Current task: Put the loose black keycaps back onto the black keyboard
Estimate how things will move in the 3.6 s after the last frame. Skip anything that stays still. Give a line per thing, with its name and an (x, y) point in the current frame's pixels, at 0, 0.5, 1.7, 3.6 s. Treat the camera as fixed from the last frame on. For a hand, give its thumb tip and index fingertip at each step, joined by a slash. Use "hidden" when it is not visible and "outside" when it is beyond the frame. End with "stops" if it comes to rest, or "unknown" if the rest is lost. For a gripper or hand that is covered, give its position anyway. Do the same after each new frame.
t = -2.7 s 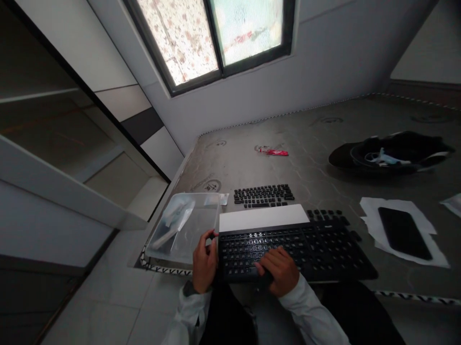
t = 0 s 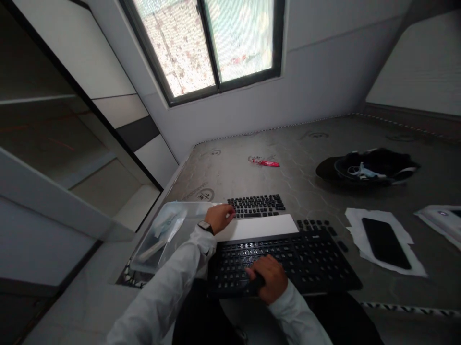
black keycap prying tool: (255, 285) (271, 271) (222, 262) (217, 284)
left hand: (233, 215)/(233, 215) (209, 302)/(210, 285) (207, 304)/(209, 289) (205, 296)/(209, 293)
right hand: (250, 268)/(254, 276) (256, 263)/(264, 272) (212, 257)/(219, 269) (203, 281)/(212, 293)

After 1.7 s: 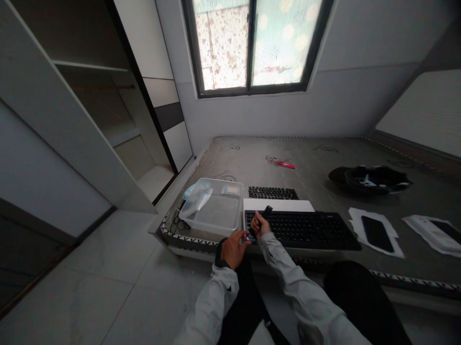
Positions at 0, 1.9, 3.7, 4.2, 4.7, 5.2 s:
black keyboard: (299, 230) (299, 230) (296, 229) (294, 234) (292, 246) (289, 249)
black keycap prying tool: (263, 217) (262, 227) (354, 224) (344, 223) (360, 230) (362, 232)
small black keycap: hidden hidden (241, 233) (257, 201) hidden hidden
left hand: (249, 242)/(249, 234) (248, 237)/(250, 237) (246, 233)/(245, 230) (260, 204)/(257, 201) (253, 194)/(254, 192) (253, 197)/(253, 195)
right hand: (256, 212)/(258, 223) (254, 222)/(255, 234) (337, 213)/(337, 225) (337, 217)/(338, 224) (349, 223)/(353, 232) (350, 224)/(353, 235)

